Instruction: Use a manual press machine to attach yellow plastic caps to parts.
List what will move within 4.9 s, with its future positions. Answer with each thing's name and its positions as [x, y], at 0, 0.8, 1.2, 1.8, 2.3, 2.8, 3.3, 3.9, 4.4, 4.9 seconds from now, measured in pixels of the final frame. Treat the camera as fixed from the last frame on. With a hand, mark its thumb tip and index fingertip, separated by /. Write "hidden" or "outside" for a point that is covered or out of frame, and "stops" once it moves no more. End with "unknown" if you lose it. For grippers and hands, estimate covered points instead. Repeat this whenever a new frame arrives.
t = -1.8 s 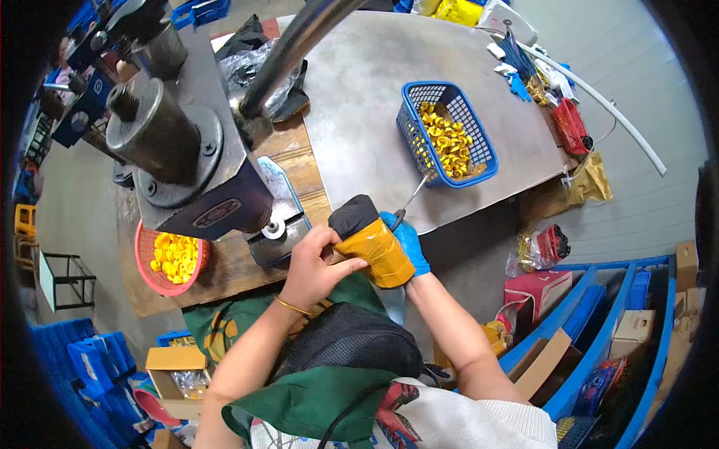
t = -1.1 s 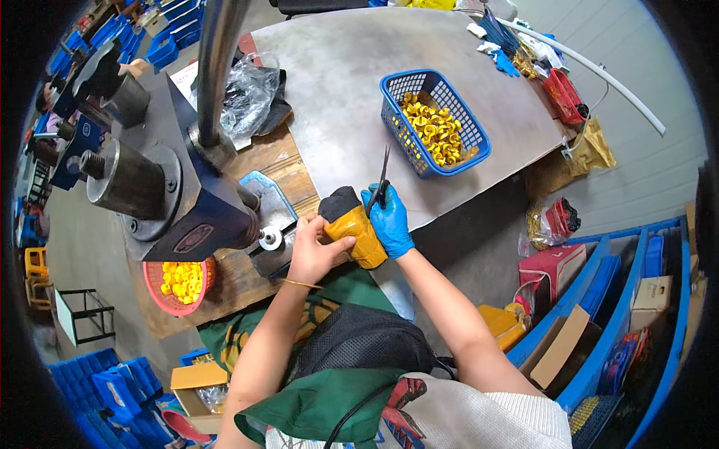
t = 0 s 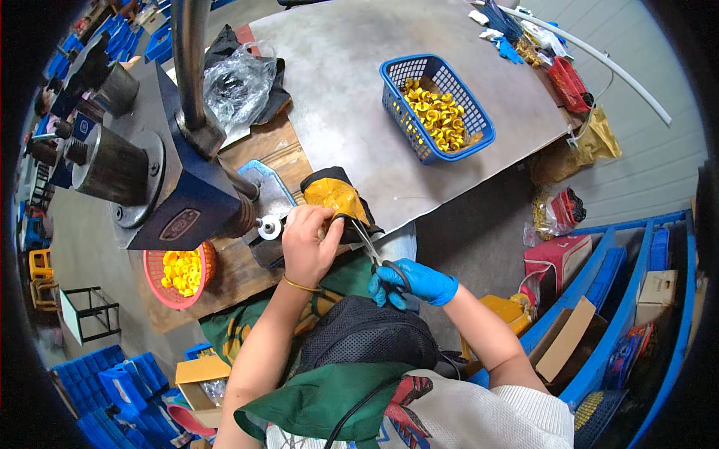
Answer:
black fabric wrap with yellow tape: [336, 202] [329, 204] [332, 206] [330, 211] [331, 212] [333, 214] [340, 224] [331, 214] [333, 217] [323, 220]
black-handled scissors: [376, 258] [381, 248] [371, 238] [368, 236] [367, 233] [357, 226] [366, 220] [370, 207] [368, 212] [403, 197]
left hand: [339, 223]/[330, 216] [337, 220]/[329, 210] [351, 225]/[332, 209] [324, 236]/[321, 228] [328, 238]/[332, 215] [332, 239]/[337, 227] [349, 247]/[354, 228] [349, 239]/[350, 220] [356, 249]/[357, 231] [312, 249]/[309, 236]
right hand: [375, 274]/[374, 297] [380, 259]/[376, 279] [373, 251]/[366, 278] [369, 241]/[365, 271] [371, 243]/[373, 270] [363, 231]/[358, 266] [376, 232]/[391, 243] [378, 217]/[391, 237] [376, 216]/[391, 241] [402, 212]/[421, 210]

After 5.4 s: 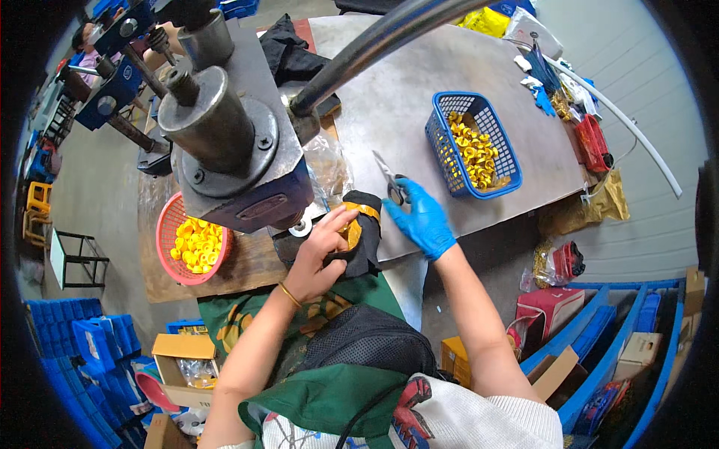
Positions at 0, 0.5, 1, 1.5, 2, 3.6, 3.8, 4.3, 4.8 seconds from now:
black fabric wrap with yellow tape: [359, 232] [356, 231] [354, 233] [360, 230] [369, 236] [374, 233] [370, 232] [378, 239] [358, 248]
left hand: [339, 260]/[339, 249] [336, 253]/[339, 238] [342, 242]/[336, 241] [342, 240]/[338, 243] [353, 226]/[356, 214] [359, 244]/[357, 256] [348, 249]/[350, 259] [315, 281]/[322, 276] [282, 286]/[292, 282]
right hand: [389, 203]/[399, 182] [364, 219]/[367, 195] [367, 210]/[365, 206] [374, 229]/[370, 197] [397, 219]/[393, 208] [402, 214]/[394, 204] [402, 212]/[394, 203] [454, 203]/[459, 187] [409, 239]/[419, 210]

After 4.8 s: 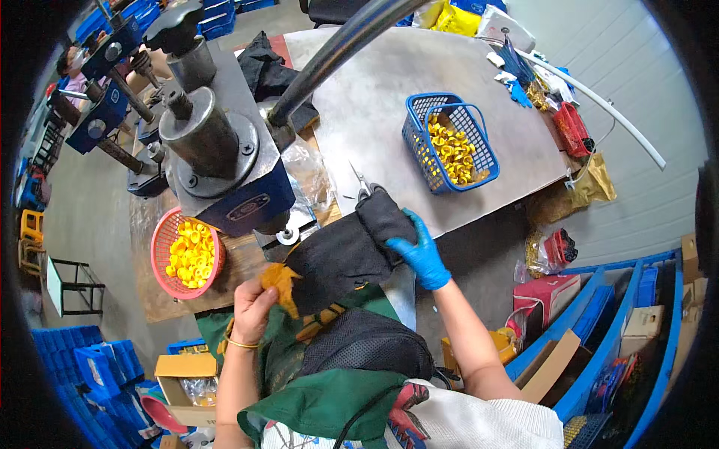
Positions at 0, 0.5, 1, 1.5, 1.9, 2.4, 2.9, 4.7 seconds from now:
black fabric wrap with yellow tape: [345, 251] [368, 221] [328, 179] [369, 185] [370, 189] [388, 195] [379, 194] [382, 189]
clear plastic bag of metal parts: hidden hidden hidden hidden [340, 158] [346, 134] [349, 157] [527, 175]
left hand: [274, 293]/[284, 289] [256, 317]/[267, 319] [293, 306]/[308, 312] [363, 262]/[357, 232] [365, 250]/[365, 214] [354, 284]/[358, 259] [359, 245]/[359, 231] [352, 176]/[367, 165]
right hand: [394, 239]/[402, 211] [409, 183]/[389, 175] [351, 171]/[386, 136] [383, 163]/[394, 128] [373, 124]/[371, 106] [349, 141]/[354, 125] [353, 161]/[362, 136] [514, 160]/[496, 181]

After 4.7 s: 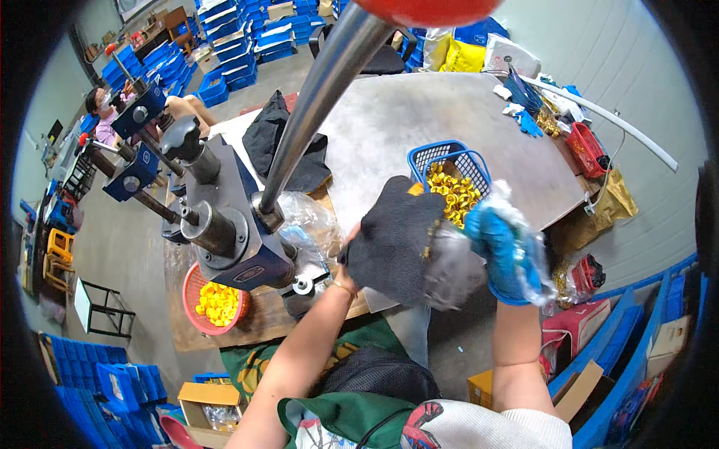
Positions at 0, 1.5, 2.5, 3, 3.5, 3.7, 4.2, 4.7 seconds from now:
black fabric wrap with yellow tape: [393, 241] [305, 164] stops
clear plastic bag of metal parts: [500, 230] [383, 264] [381, 251] stops
left hand: [365, 230]/[378, 219] [383, 292]/[386, 281] [371, 224]/[377, 223] [361, 248]/[361, 228] [363, 249]/[361, 234] [363, 244]/[364, 233] [365, 254]/[368, 247] [363, 258]/[369, 255]
right hand: [486, 217]/[475, 237] [365, 238]/[382, 235] [381, 241]/[377, 224] [384, 243]/[385, 236] [380, 252]/[383, 243] [380, 253]/[382, 239] [385, 258]/[390, 252] [378, 259]/[373, 244]

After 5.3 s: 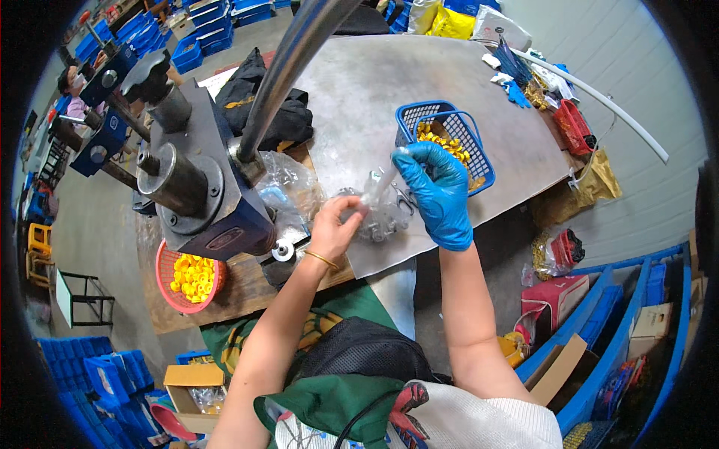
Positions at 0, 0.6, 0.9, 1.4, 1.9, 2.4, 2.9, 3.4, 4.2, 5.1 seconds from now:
clear plastic bag of metal parts: [376, 211] [365, 214] [372, 218] [375, 222] [356, 226] [349, 224] [361, 219] [367, 201] [362, 205] [369, 209]
left hand: [359, 216]/[357, 200] [343, 197]/[340, 191] [335, 192]/[335, 191] [305, 216]/[314, 212] [313, 270]/[315, 273] [316, 282]/[318, 275] [332, 209]/[327, 204] [346, 158]/[342, 146] [338, 211]/[327, 196] [377, 262]/[355, 227]
right hand: [394, 163]/[397, 159] [383, 211]/[385, 181] [414, 204]/[411, 195] [452, 199]/[448, 193] [383, 233]/[382, 212] [375, 234]/[372, 204] [381, 227]/[387, 200] [387, 207]/[401, 183] [354, 150]/[369, 158] [387, 238]/[401, 222]

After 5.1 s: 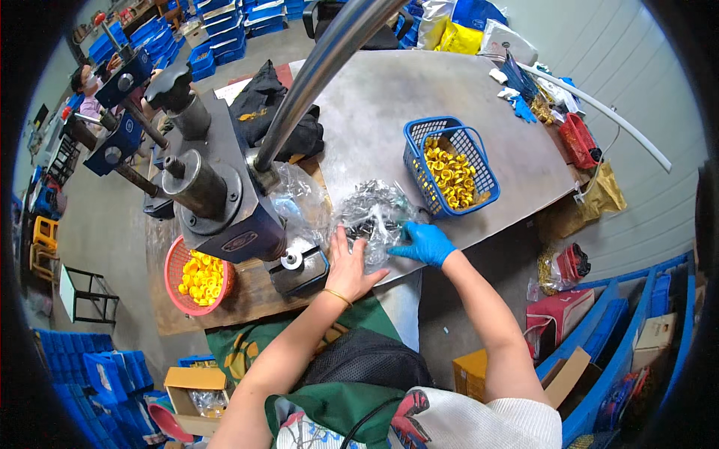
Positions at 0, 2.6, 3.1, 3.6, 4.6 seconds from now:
clear plastic bag of metal parts: [375, 221] [342, 242] stops
right hand: [392, 250]/[406, 235] [379, 211]/[381, 206] [371, 218]/[372, 205] [377, 214]/[379, 209] [355, 249]/[352, 236]

